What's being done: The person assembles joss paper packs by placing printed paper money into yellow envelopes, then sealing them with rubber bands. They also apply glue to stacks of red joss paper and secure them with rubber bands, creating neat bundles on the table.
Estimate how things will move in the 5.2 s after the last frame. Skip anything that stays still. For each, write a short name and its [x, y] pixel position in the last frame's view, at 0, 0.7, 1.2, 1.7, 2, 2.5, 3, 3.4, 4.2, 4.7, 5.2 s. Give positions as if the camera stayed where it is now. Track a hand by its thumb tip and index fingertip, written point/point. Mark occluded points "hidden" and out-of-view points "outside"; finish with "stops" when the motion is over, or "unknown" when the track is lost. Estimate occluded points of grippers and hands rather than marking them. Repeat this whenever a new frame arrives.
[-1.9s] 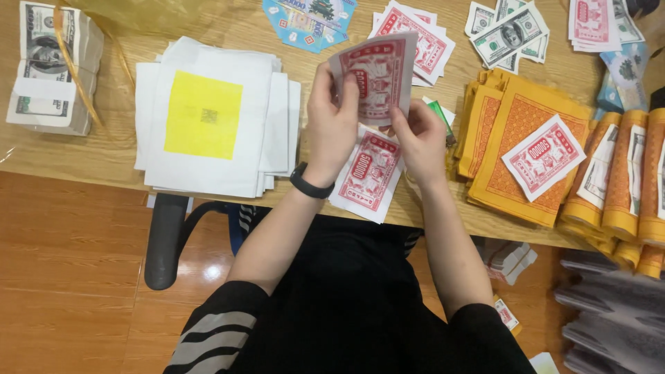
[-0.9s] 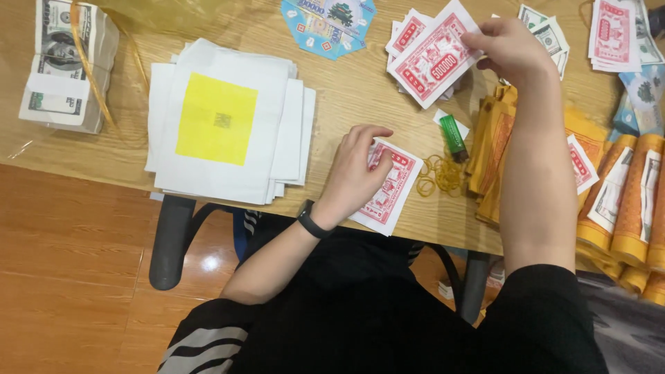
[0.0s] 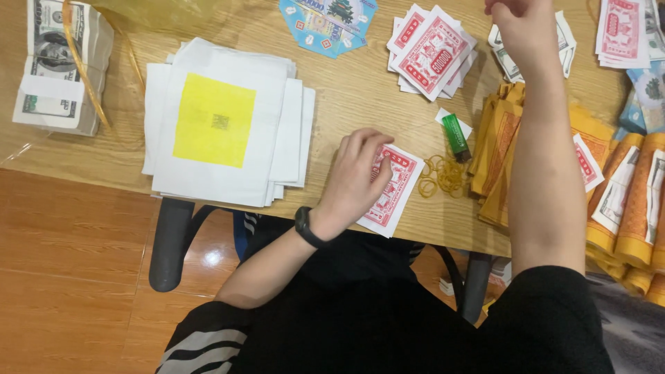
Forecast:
small stack of red joss notes: [387, 188] [389, 179] [401, 168] [411, 171] [406, 176] [406, 183] [407, 185] [406, 184] [403, 168] [408, 174] [410, 171]
single red joss note: [585, 165] [585, 165] [585, 165] [585, 165] [585, 165] [585, 165] [585, 165] [585, 165] [585, 165] [595, 177] [631, 173]
left hand: [388, 163]/[390, 144] [390, 195]/[391, 173] [393, 161]/[390, 159] [401, 165]/[394, 164] [397, 159]/[406, 164] [398, 170]/[412, 170] [397, 170]/[410, 169] [394, 169]/[409, 166] [391, 167]/[391, 160] [400, 169]/[400, 160] [395, 165]/[405, 149]
right hand: [498, 11]/[485, 7] [408, 165]/[408, 156] [422, 155]/[426, 139] [429, 142]/[432, 131] [434, 139]/[434, 128] [434, 143]/[435, 134] [437, 145]/[436, 136] [438, 144]/[438, 137] [520, 130]/[517, 117] [533, 199]/[554, 167] [611, 175]/[611, 182]

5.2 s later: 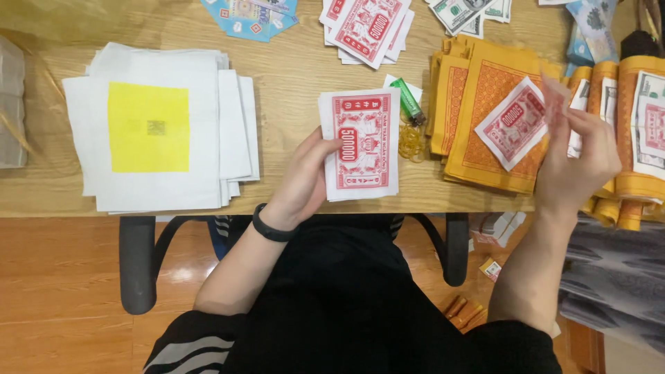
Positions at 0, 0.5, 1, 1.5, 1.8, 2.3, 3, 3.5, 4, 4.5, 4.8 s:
small stack of red joss notes: [361, 144] [371, 136] [338, 136] [308, 103] outside [379, 1] [367, 19] stops
single red joss note: [555, 102] [367, 133] hidden hidden hidden hidden hidden hidden hidden hidden hidden
thick bundle of red joss notes: [515, 123] [515, 123] [515, 123] [515, 123] [515, 123] [515, 123] [515, 123] [515, 123] [518, 124] [523, 128] [438, 145]
left hand: [343, 142]/[351, 124] [346, 122]/[368, 118] [314, 142]/[321, 134] [290, 124]/[281, 107] [312, 135]/[313, 119] [322, 140]/[322, 125] [343, 157]/[352, 145] [401, 184]/[420, 184] [383, 171]/[404, 173] [381, 170]/[396, 172] [393, 147]/[425, 137]
right hand: [556, 113]/[557, 119] [368, 185]/[362, 181] [343, 145]/[349, 117] [346, 121]/[346, 115] [430, 24]/[429, 35] [391, 35]/[395, 40] [530, 75]/[513, 75] [523, 117]/[544, 85] [515, 119]/[538, 89] [548, 110]/[569, 111] [444, 177]/[452, 174]

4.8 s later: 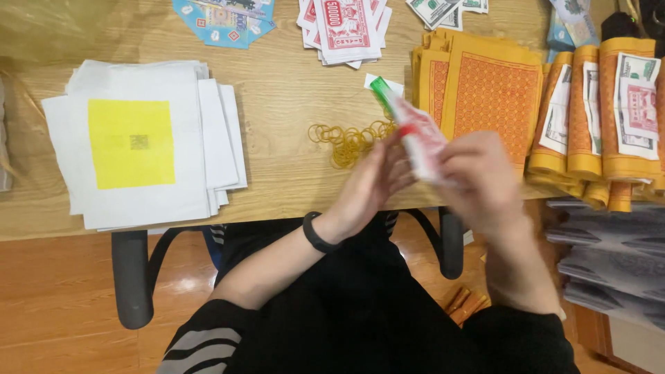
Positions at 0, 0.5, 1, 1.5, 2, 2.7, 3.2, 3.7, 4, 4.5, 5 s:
thick bundle of red joss notes: [419, 140] [313, 155] [311, 137] [313, 142] [288, 143] [315, 144] [313, 152] [302, 152] [308, 152] [311, 157] [331, 167]
green lighter: [384, 98] [386, 92] [364, 116] [295, 165] [331, 133] [327, 135] [309, 147] [294, 162] [302, 161] [292, 164] [316, 202]
left hand: [377, 145]/[409, 132] [282, 127]/[318, 97] [282, 111]/[328, 82] [286, 110]/[335, 92] [265, 128]/[329, 68] [285, 95]/[335, 87] [296, 110]/[341, 100] [255, 120]/[309, 84] [284, 116]/[332, 98] [262, 111]/[324, 96] [292, 108]/[353, 103]
right hand: [429, 171]/[437, 168] [388, 106]/[394, 95] [355, 121]/[353, 100] [312, 154]/[306, 146] [338, 149]/[326, 128] [329, 151]/[329, 127] [321, 160]/[310, 138] [303, 175]/[306, 163] [314, 173]/[308, 153] [309, 171]/[305, 157] [329, 187]/[321, 179]

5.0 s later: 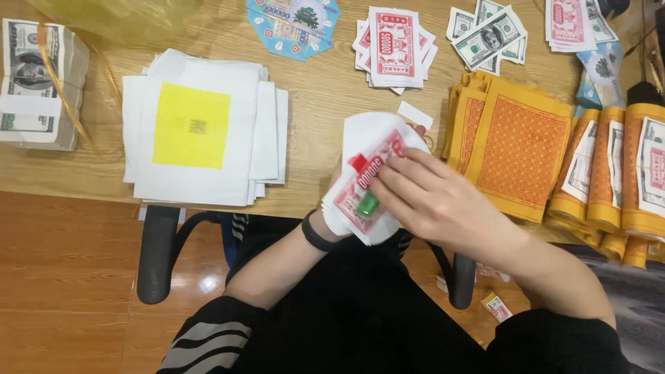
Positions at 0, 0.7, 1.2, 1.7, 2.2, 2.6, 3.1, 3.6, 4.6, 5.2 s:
thick bundle of red joss notes: [372, 179] [364, 174] [369, 166] [371, 180] [361, 173] [359, 173] [360, 167] [353, 168] [356, 159] [343, 158]
green lighter: [370, 202] [382, 186] [359, 167] [362, 195] [364, 157] [344, 185] [353, 159] [359, 191] [347, 171] [338, 164]
left hand: [342, 121]/[397, 125] [343, 130]/[387, 131] [338, 117]/[394, 118] [348, 136]/[386, 128] [354, 143]/[386, 133] [345, 154]/[343, 139] [339, 132]/[376, 127] [331, 125]/[374, 120] [291, 155]/[329, 155] [289, 146]/[327, 147]
right hand: [379, 192]/[373, 184] [399, 179]/[383, 167] [365, 180]/[368, 165] [378, 184]/[369, 179] [370, 174]/[366, 155] [360, 188]/[358, 177] [357, 180]/[357, 163] [373, 184]/[362, 178] [347, 187]/[356, 178] [348, 172]/[353, 160]

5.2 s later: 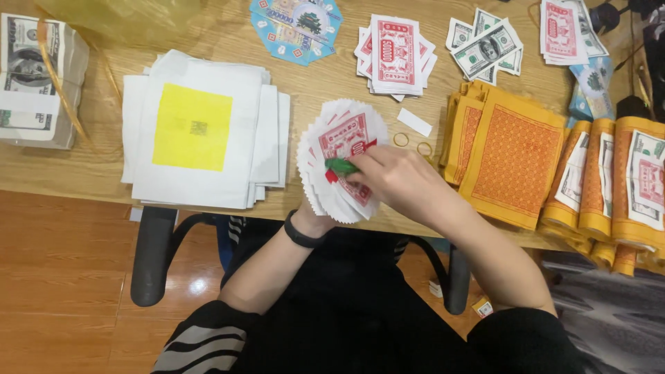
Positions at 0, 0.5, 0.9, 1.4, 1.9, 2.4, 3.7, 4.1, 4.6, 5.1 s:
thick bundle of red joss notes: [344, 161] [351, 164] [354, 161] [348, 162] [370, 160] [389, 166] [356, 171] stops
green lighter: [342, 167] [352, 186] [349, 163] [343, 167] [365, 164] [412, 163] [502, 155] stops
left hand: [290, 147]/[328, 150] [295, 146]/[333, 151] [331, 121]/[385, 129] [327, 118]/[386, 128] [305, 139]/[365, 125] [364, 176]/[366, 146] [362, 194]/[363, 197] [360, 200]/[359, 202] [361, 196]/[360, 196] [355, 193]/[359, 152]
right hand: [351, 176]/[356, 163] [375, 179]/[366, 170] [351, 178]/[352, 163] [346, 183]/[350, 172] [360, 176]/[368, 161] [408, 172]/[417, 158] [389, 139]/[370, 130] [365, 134]/[342, 130] [361, 149]/[361, 144] [374, 160]/[354, 113]

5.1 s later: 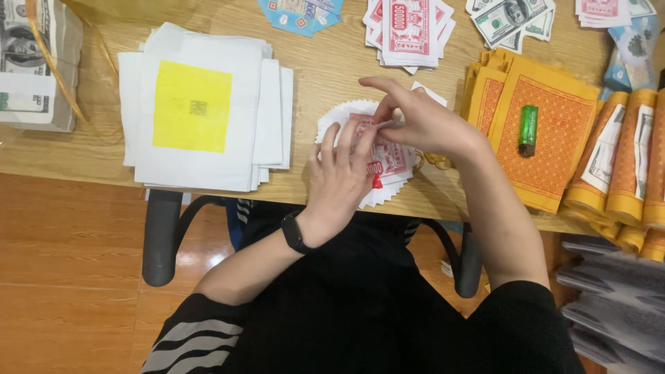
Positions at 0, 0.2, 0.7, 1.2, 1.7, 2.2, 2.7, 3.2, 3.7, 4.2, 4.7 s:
red joss notes with red paper band: [381, 141] [380, 135] [392, 135] [396, 137] [403, 132] [399, 135] [370, 106] [415, 15] [404, 24] stops
left hand: [364, 173]/[369, 129] [361, 162]/[356, 106] [380, 144]/[357, 90] [364, 111]/[370, 119] [371, 136]/[382, 109] [372, 138]/[385, 124] [343, 111]/[338, 96] [385, 165]/[383, 161] [377, 173]/[376, 173] [374, 175]/[374, 177] [373, 174]/[373, 178]
right hand: [385, 138]/[362, 86] [386, 144]/[365, 83] [393, 150]/[401, 124] [398, 142]/[402, 128] [407, 137]/[410, 123] [405, 138]/[410, 132] [398, 120]/[401, 116] [442, 21]/[442, 30] [382, 106]/[365, 100] [371, 106]/[344, 101] [349, 111]/[338, 110]

